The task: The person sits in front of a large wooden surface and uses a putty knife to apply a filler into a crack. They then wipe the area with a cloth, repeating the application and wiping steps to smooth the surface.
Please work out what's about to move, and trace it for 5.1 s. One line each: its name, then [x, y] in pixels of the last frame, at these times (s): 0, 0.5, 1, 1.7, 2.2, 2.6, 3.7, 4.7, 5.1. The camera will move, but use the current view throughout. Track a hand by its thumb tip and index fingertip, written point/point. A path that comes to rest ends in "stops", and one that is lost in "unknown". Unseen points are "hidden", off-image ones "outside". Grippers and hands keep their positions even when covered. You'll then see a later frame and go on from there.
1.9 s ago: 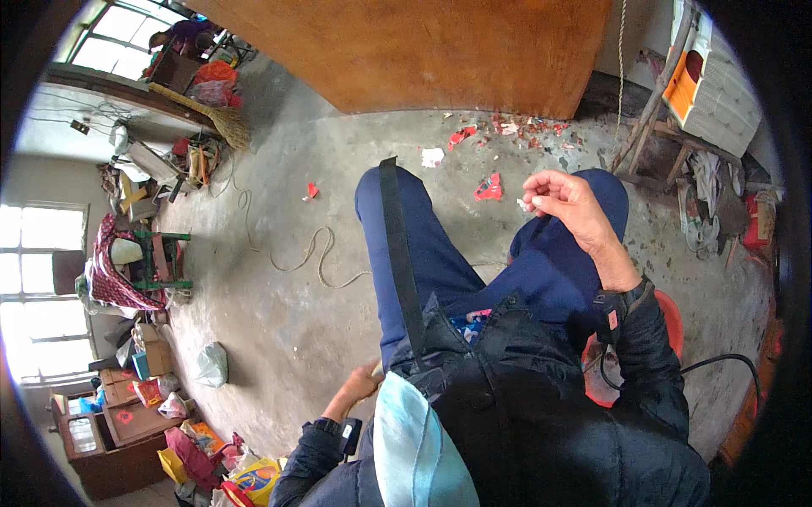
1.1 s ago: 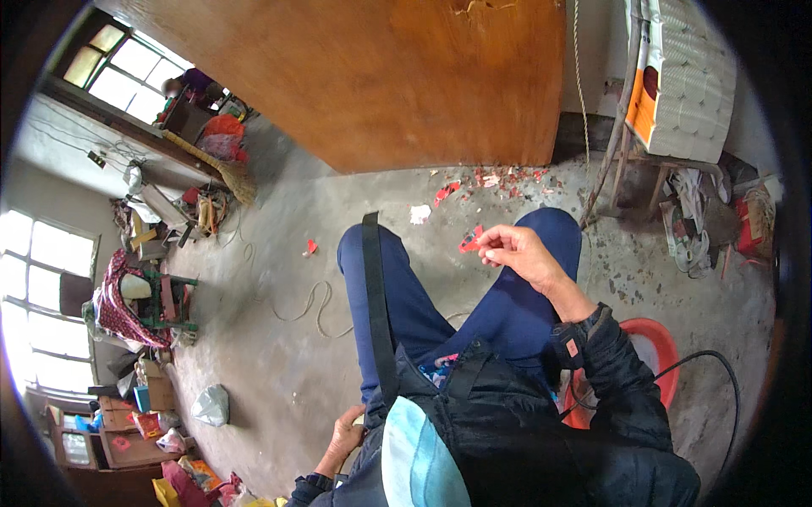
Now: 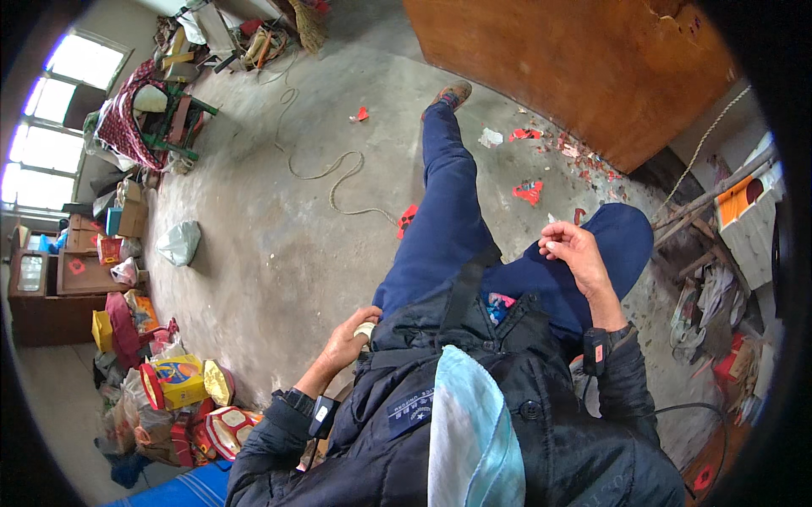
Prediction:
pale yellow folded tissue paper: [364, 331] [372, 337] [369, 329] [378, 299] [381, 279] [379, 270] [381, 276] hidden hidden
left hand: [365, 338]/[379, 308] [376, 337]/[389, 323] [378, 317]/[391, 300] [392, 296]/[394, 280] [391, 277]/[388, 268] [388, 268]/[385, 259] [388, 284]/[390, 262] stops

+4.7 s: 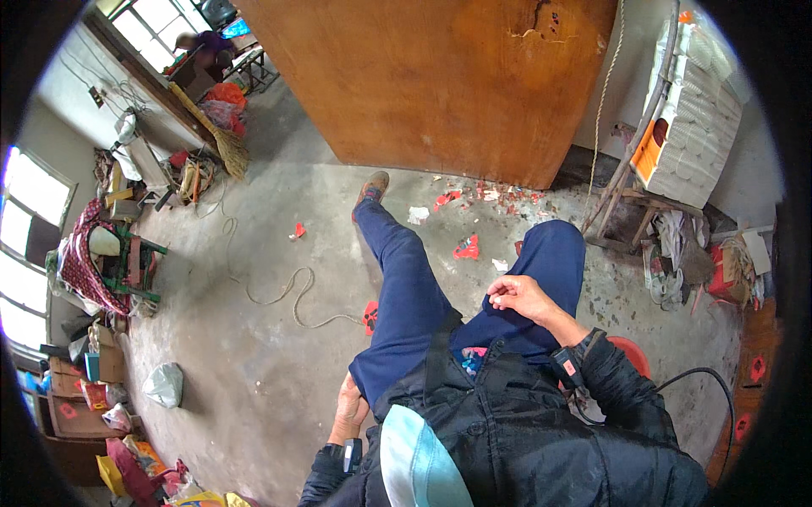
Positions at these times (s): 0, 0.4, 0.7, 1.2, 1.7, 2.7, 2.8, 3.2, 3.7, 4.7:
left hand: [370, 378]/[368, 360] [369, 375]/[368, 362] [367, 376]/[372, 363] [364, 378]/[367, 367] [367, 364]/[363, 356] [369, 370]/[367, 360] [369, 368]/[367, 361] [366, 362]/[363, 360] [364, 369]/[363, 364] [375, 368]/[376, 361]

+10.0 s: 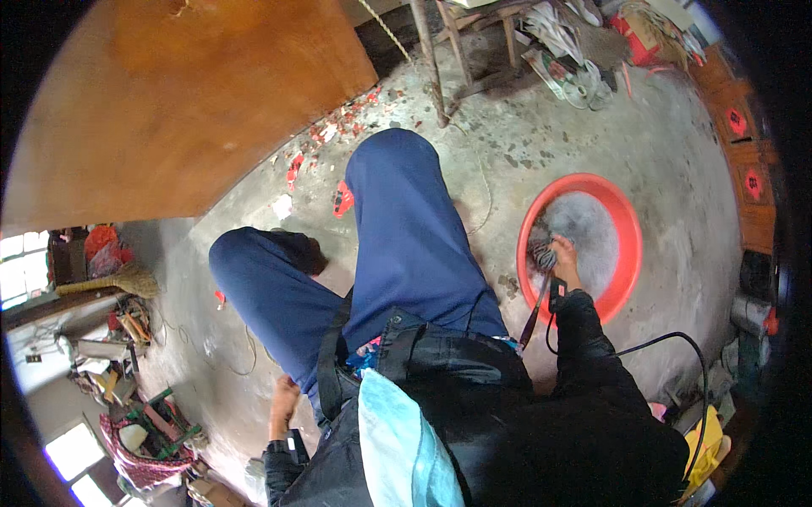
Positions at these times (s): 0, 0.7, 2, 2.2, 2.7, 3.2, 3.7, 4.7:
black and grey striped cloth: [543, 255] [589, 231] [655, 239] [649, 241] [626, 235] [621, 235] [614, 226] [597, 207]
right hand: [550, 243]/[551, 236] [611, 214]/[608, 212] [600, 239]/[589, 230] [614, 231]/[604, 212] [646, 235]/[631, 218] [631, 236]/[635, 219] [625, 237]/[622, 233] [597, 217]/[607, 186]

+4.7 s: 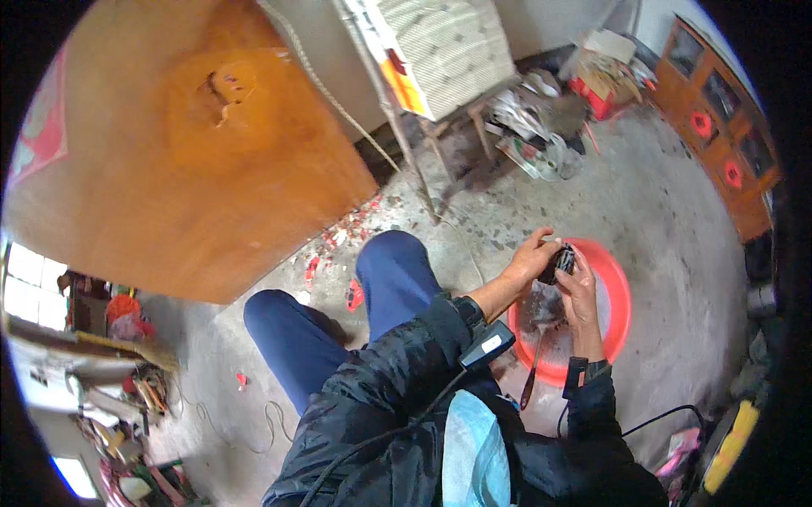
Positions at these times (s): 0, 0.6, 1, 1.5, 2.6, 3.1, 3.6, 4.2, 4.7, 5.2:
black and grey striped cloth: [558, 262] [341, 151] [249, 64] [211, 52] [174, 61] [200, 126] [193, 137] [173, 42] [238, 172] [191, 23]
left hand: [557, 239]/[553, 230] [281, 233]/[286, 238] [288, 242]/[291, 241] [282, 239]/[285, 239] [274, 238]/[278, 237] [272, 237]/[274, 236] [279, 235]/[282, 235] [279, 234]/[283, 231] [270, 233]/[272, 233] [278, 239]/[275, 234]
right hand: [557, 271]/[566, 243] [338, 152]/[341, 132] [250, 77]/[252, 51] [213, 61]/[212, 38] [179, 69]/[172, 51] [209, 116]/[193, 116] [205, 131]/[189, 129] [177, 49]/[168, 34] [247, 164]/[235, 166] [204, 23]/[179, 18]

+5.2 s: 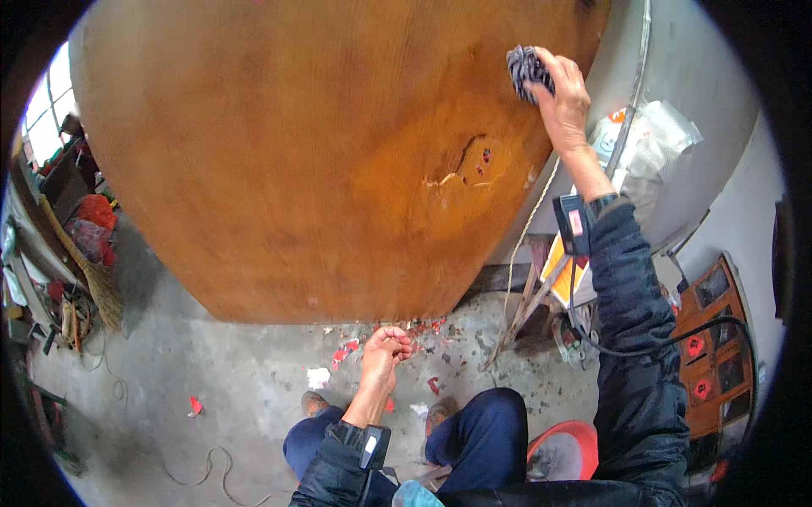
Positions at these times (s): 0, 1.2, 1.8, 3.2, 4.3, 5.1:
black and grey striped cloth: [529, 72] [542, 107] [359, 178] [454, 199] [373, 366] [400, 357]
metal spatula with dark red handle: hidden hidden hidden hidden [518, 502] [553, 490]
left hand: [400, 342]/[400, 335] [405, 341]/[405, 336] [400, 335]/[403, 332] [394, 333]/[396, 326] [366, 339]/[375, 346] [392, 332]/[400, 337]
right hand: [532, 87]/[536, 57] [537, 106]/[552, 97] [372, 175]/[361, 155] [447, 204]/[455, 197] [550, 478]/[550, 479] [547, 493]/[547, 494]

